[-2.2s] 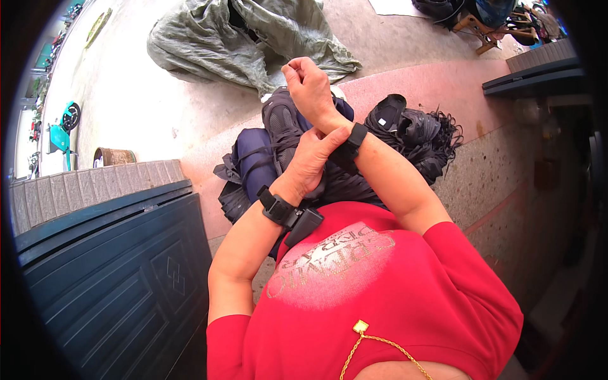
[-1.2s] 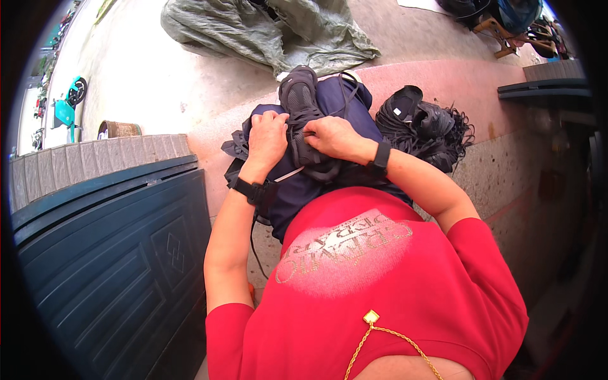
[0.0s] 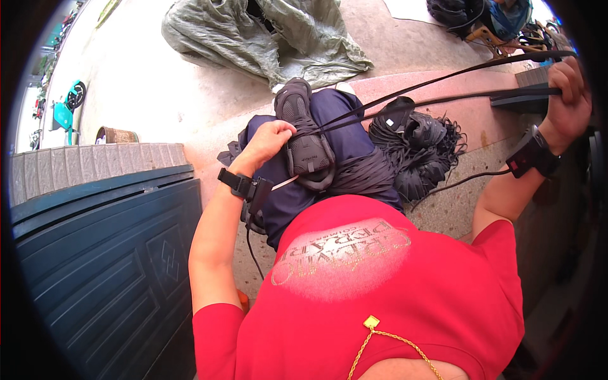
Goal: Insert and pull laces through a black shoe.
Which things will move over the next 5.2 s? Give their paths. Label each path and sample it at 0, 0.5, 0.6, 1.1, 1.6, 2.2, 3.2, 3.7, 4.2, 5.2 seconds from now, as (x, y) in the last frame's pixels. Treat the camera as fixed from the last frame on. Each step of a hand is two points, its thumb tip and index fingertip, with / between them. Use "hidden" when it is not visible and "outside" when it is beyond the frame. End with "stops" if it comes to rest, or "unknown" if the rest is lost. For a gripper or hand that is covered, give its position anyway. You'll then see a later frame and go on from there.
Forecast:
black shoelace: (366, 111) (329, 129) (317, 131) (297, 136) (304, 132) (304, 132) (303, 133) (298, 133) stops
left hand: (288, 134)/(292, 132) (255, 120)/(263, 130) (199, 105)/(207, 120) (164, 133)/(169, 131) (297, 145)/(292, 142) (296, 144)/(292, 144) (295, 144)/(293, 139) (295, 138)/(287, 128) (295, 142)/(293, 124) (303, 167)/(299, 162)

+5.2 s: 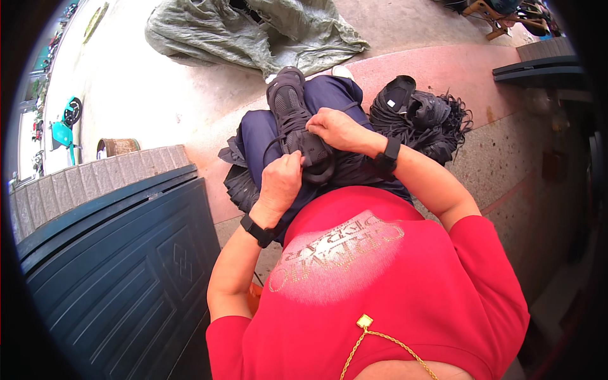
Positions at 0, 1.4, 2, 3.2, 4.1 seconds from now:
left hand: (302, 160)/(298, 155) (290, 136)/(286, 134) (274, 133)/(271, 133) (279, 140)/(270, 132) (294, 140)/(288, 132)
right hand: (310, 128)/(310, 125) (309, 146)/(305, 142) (316, 138)/(310, 138) (321, 138)/(326, 127) (316, 127)/(324, 122)

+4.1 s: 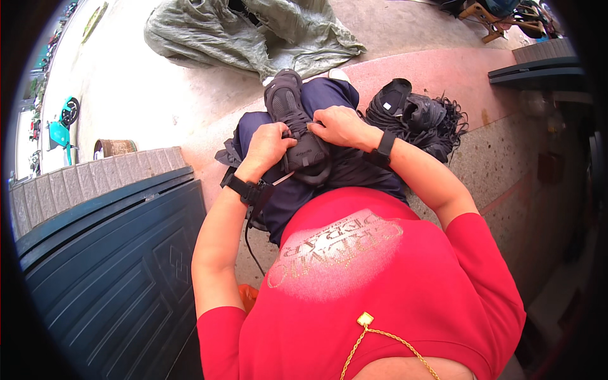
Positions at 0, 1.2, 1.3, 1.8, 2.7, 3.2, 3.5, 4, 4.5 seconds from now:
left hand: (291, 142)/(284, 134) (279, 129)/(275, 127) (285, 135)/(280, 130) (283, 135)/(277, 130) (290, 141)/(286, 134) (287, 142)/(282, 145) (251, 140)/(247, 146) (105, 185)/(108, 182) (270, 149)/(268, 148)
right hand: (313, 129)/(320, 125) (308, 139)/(294, 127) (308, 139)/(294, 127) (310, 136)/(297, 127) (313, 141)/(310, 131) (301, 133)/(300, 124) (324, 104)/(328, 104) (488, 54)/(487, 57) (327, 136)/(325, 134)

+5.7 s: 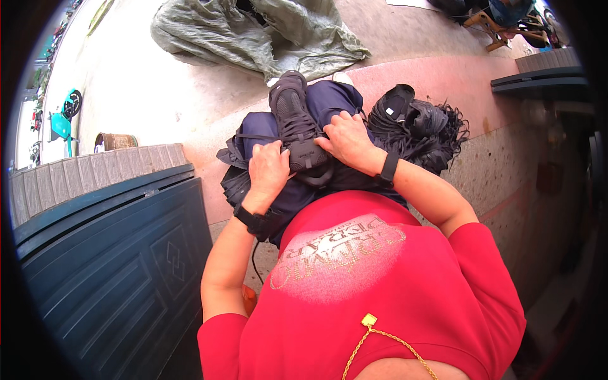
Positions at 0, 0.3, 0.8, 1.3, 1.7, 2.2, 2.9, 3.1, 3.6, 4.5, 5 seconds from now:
black shoelace: (299, 129) (306, 125) (301, 117) (336, 125) (290, 129) (284, 124) (298, 132) (299, 134) (298, 133) (298, 131) (304, 129)
left hand: (284, 147)/(278, 143) (308, 106)/(306, 102) (302, 91)/(297, 81) (283, 116)/(287, 105) (274, 143)/(275, 127) (260, 136)/(258, 131) (138, 135)/(142, 135) (189, 135)/(198, 140) (270, 156)/(274, 156) (283, 152)/(274, 149) (300, 145)/(294, 136)

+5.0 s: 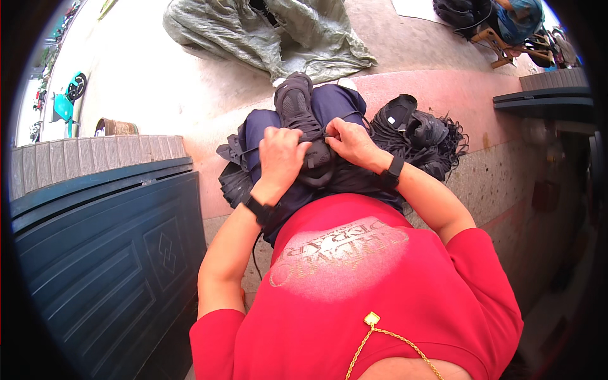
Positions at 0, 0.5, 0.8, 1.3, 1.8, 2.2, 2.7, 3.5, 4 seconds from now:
black shoelace: (308, 129) (311, 122) (335, 131) (316, 130) (320, 136) (307, 131) (302, 130) (294, 136) (318, 93)
left hand: (303, 145)/(298, 135) (308, 120)/(305, 115) (296, 122)/(294, 120) (308, 131)/(300, 128) (312, 121)/(311, 116) (290, 119)/(285, 116) (278, 146)/(278, 142) (263, 148)/(261, 140) (325, 144)/(328, 134)
right hand: (330, 139)/(330, 135) (326, 126)/(324, 123) (454, 25)/(433, 27) (330, 145)/(330, 137) (328, 155)/(336, 150) (348, 149)/(358, 147) (307, 167)/(312, 164) (315, 119)/(329, 127) (378, 28)/(391, 53)

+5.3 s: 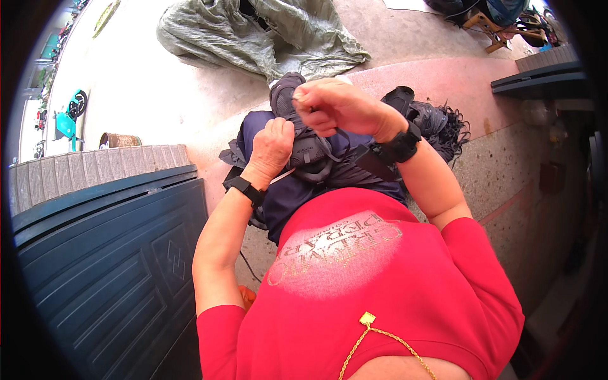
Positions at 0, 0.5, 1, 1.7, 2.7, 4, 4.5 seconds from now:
black shoelace: (302, 128) (299, 104) (301, 89) (298, 131) (300, 134) (296, 120) (300, 131)
left hand: (289, 134)/(288, 131) (283, 132)/(284, 128) (324, 137)/(332, 130) (258, 145)/(261, 145) (278, 154)/(276, 156) (290, 114)/(290, 110) (293, 168)/(283, 167)
right hand: (304, 98)/(318, 108) (328, 54)/(345, 78) (337, 27)/(342, 53) (334, 136)/(335, 136) (332, 141)/(332, 141) (295, 104)/(295, 100) (340, 120)/(339, 115)

